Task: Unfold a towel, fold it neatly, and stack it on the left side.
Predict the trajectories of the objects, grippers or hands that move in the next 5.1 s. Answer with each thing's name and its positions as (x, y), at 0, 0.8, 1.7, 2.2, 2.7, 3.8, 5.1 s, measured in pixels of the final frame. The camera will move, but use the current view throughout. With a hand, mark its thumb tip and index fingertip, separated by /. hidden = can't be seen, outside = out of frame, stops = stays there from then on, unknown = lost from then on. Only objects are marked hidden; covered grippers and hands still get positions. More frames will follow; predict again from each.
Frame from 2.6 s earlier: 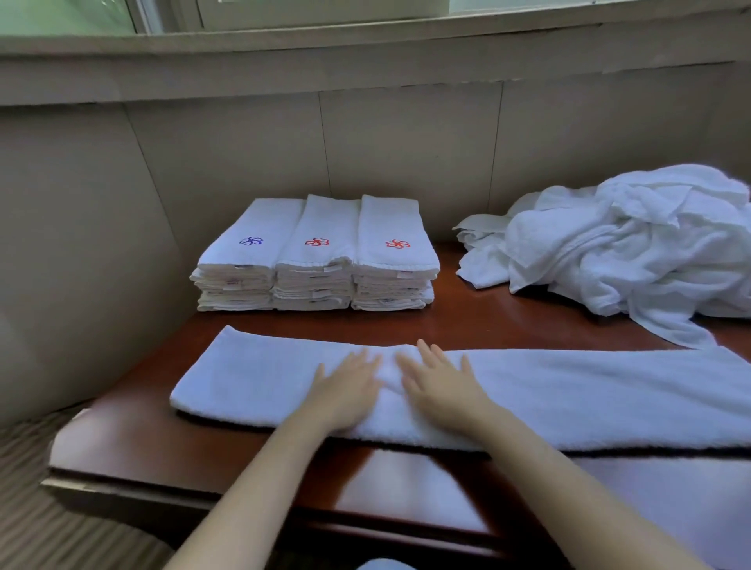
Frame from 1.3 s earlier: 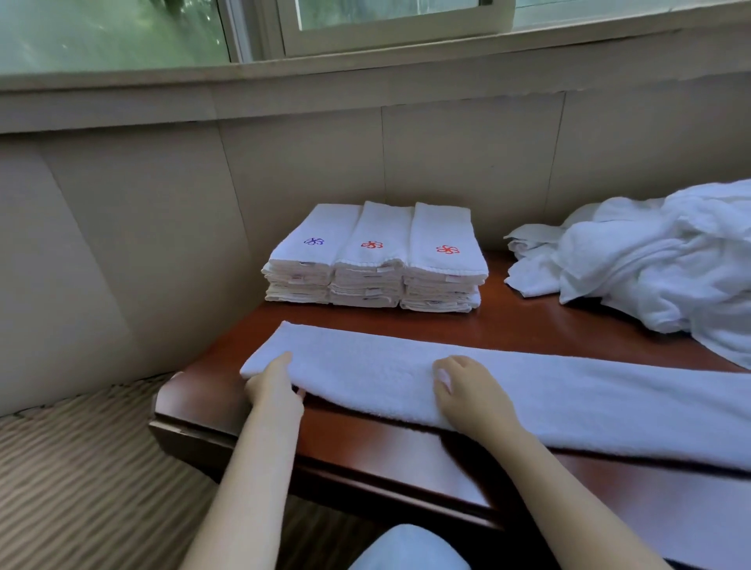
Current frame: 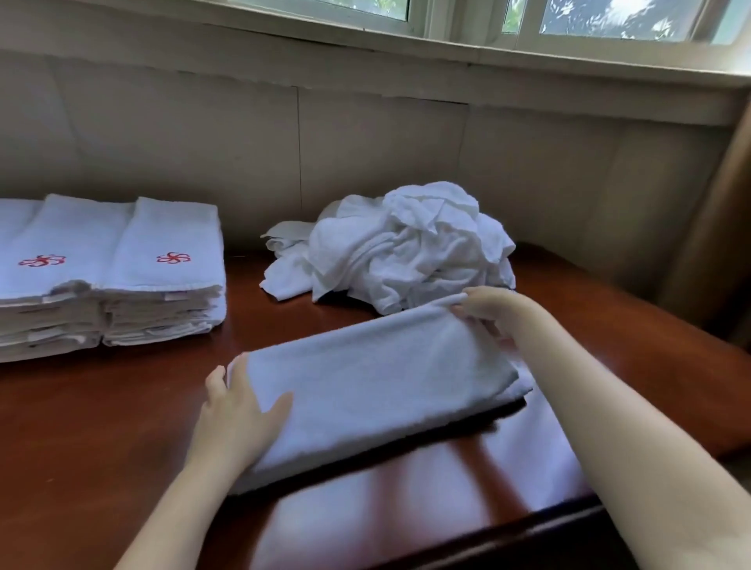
white towel with red flower: (375, 385) (372, 386) (366, 389) (382, 366) (299, 411) (279, 425) outside
left hand: (287, 393)/(241, 354) (285, 401)/(262, 403) (268, 383)/(259, 403) (230, 335)/(256, 343) (238, 430)/(244, 431) (182, 455)/(187, 397) outside
right hand: (449, 306)/(455, 300) (461, 322)/(463, 331) (434, 348)/(436, 331) (300, 387)/(297, 334) (400, 320)/(402, 305) (334, 355)/(369, 318) (7, 221)/(37, 210)

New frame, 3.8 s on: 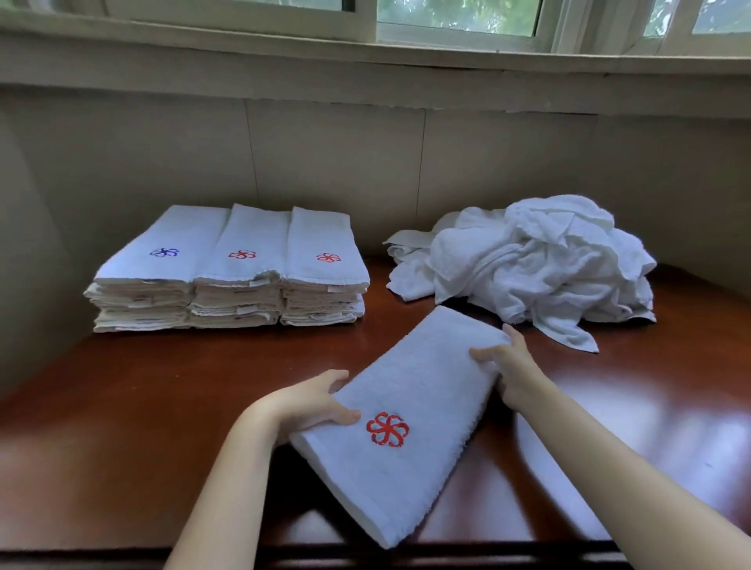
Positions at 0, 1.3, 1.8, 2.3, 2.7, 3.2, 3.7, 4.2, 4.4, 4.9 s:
white towel with red flower: (405, 411) (196, 250) (184, 242) (176, 232) stops
white towel with red flower: hidden hidden hidden hidden (561, 196) (561, 196) (543, 217) (550, 238) (497, 313) (332, 425)
white towel with blue flower: hidden hidden hidden hidden (489, 263) (492, 277) (467, 291) (492, 281) (501, 277) (526, 266)
left hand: (359, 415)/(352, 371) (124, 253)/(122, 258) (142, 254)/(139, 237) (391, 286)/(392, 270) (475, 253)/(474, 244) (476, 289)/(477, 287) (489, 332)/(501, 325) (498, 269)/(503, 290) (417, 336)/(427, 328) (124, 404)/(121, 371)
right hand: (468, 354)/(498, 324) (212, 224)/(228, 216) (189, 268)/(203, 269) (511, 265)/(511, 254) (550, 241)/(544, 237) (572, 265)/(582, 269) (570, 252)/(564, 206) (486, 333)/(490, 333) (468, 398)/(468, 407) (444, 380)/(458, 394)

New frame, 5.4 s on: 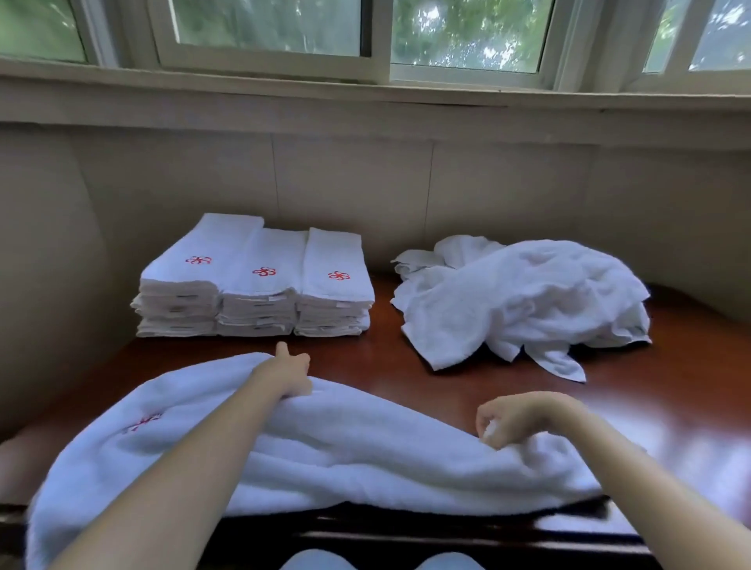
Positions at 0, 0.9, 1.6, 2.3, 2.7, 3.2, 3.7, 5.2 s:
white towel with red flower: (329, 441) (379, 345) (376, 463) (353, 447) (365, 444) (366, 455) (391, 456) (384, 438)
left hand: (297, 388)/(301, 376) (196, 330)/(211, 313) (273, 409)/(259, 409) (213, 370)/(215, 367) (182, 366)/(186, 350) (154, 438)/(176, 415) (292, 399)/(294, 393) (477, 411)/(467, 381)
right hand: (481, 443)/(489, 442) (526, 399)/(548, 389) (478, 423)/(494, 413) (482, 368)/(484, 371) (492, 354)/(491, 347) (490, 411)/(485, 394) (507, 413)/(499, 378) (576, 369)/(579, 355)

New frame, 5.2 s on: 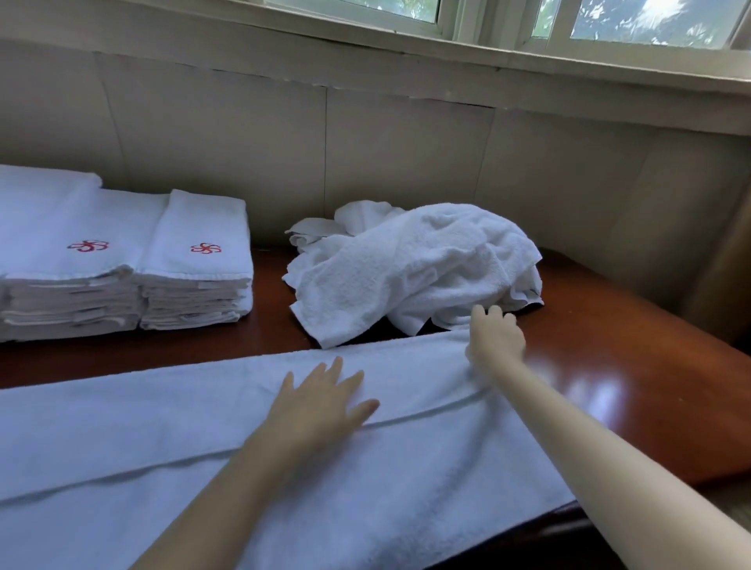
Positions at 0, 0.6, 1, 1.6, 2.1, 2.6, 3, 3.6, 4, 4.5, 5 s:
white towel with red flower: (258, 452) (244, 448) (244, 448) (193, 393) (230, 380) (232, 401) (256, 448) (261, 449) (261, 436) (232, 449) (236, 442)
left hand: (372, 401)/(363, 365) (107, 397)/(105, 369) outside outside outside (165, 382)/(157, 359) (177, 404)/(188, 399) (297, 379)/(294, 379) (213, 375)/(223, 383) (27, 395)/(55, 391) (31, 370)/(24, 355)
right hand: (477, 338)/(479, 323) (328, 366)/(339, 355) outside/(180, 522) (287, 341)/(289, 357) (281, 332)/(296, 340) (426, 377)/(419, 373) (543, 427)/(543, 432) (447, 392)/(437, 370) (402, 385)/(383, 382) (153, 390)/(169, 386) (163, 392)/(140, 384)

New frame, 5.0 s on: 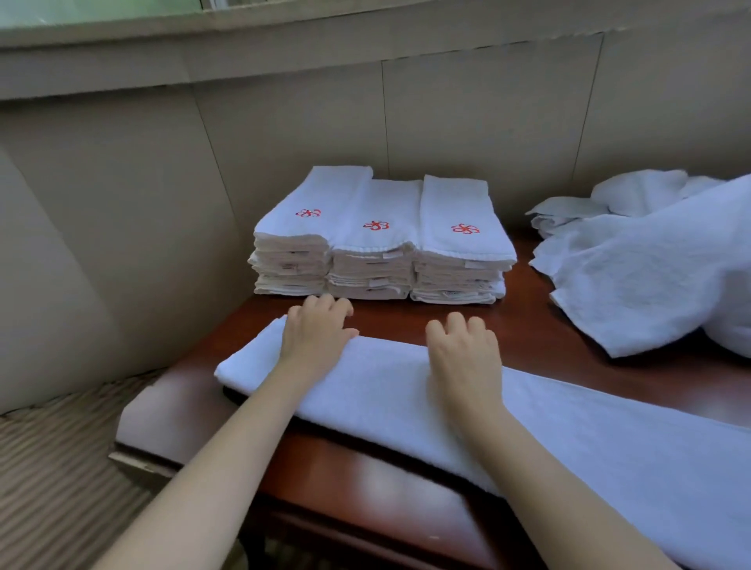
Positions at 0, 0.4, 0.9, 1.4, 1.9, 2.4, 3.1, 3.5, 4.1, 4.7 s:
white towel with red flower: (493, 425) (493, 427) (657, 492) outside outside (722, 434) (549, 456) (486, 324) (387, 194) (385, 200)
left hand: (354, 321)/(348, 308) (257, 355)/(254, 353) (452, 361)/(475, 353) (625, 419)/(582, 363) (566, 382)/(504, 339) (540, 348)/(461, 321) (523, 393)/(509, 347) (456, 256)/(446, 201) (365, 214)/(349, 202) (378, 218)/(365, 206)
right hand: (450, 362)/(436, 350) (364, 392)/(380, 355) (517, 370)/(498, 364) outside outside outside (578, 413)/(569, 362) (516, 280)/(511, 199) (413, 213)/(416, 214) (392, 215)/(404, 199)

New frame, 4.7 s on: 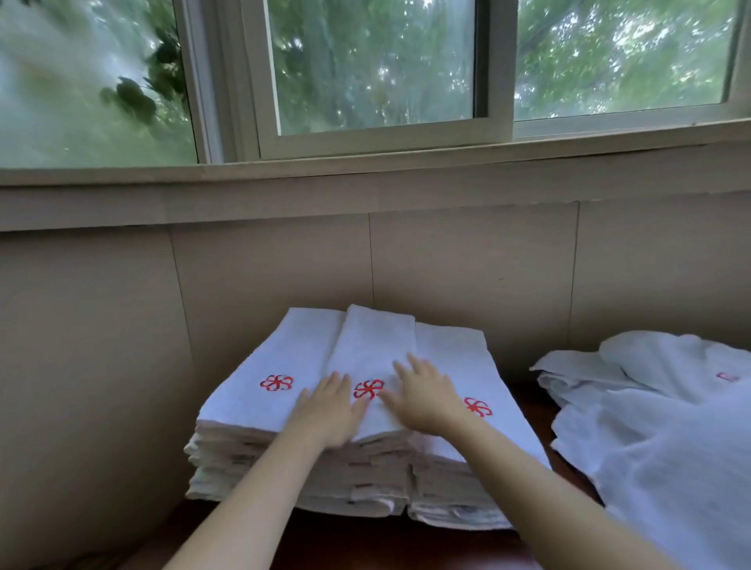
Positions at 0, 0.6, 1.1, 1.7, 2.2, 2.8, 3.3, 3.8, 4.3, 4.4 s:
white towel with blue flower: (675, 458) (675, 458) outside outside outside hidden outside outside stops
left hand: (364, 390)/(348, 369) (616, 469)/(611, 421) outside outside outside outside (636, 559)/(523, 463) outside outside outside
right hand: (381, 388)/(395, 361) outside outside outside outside outside outside unknown

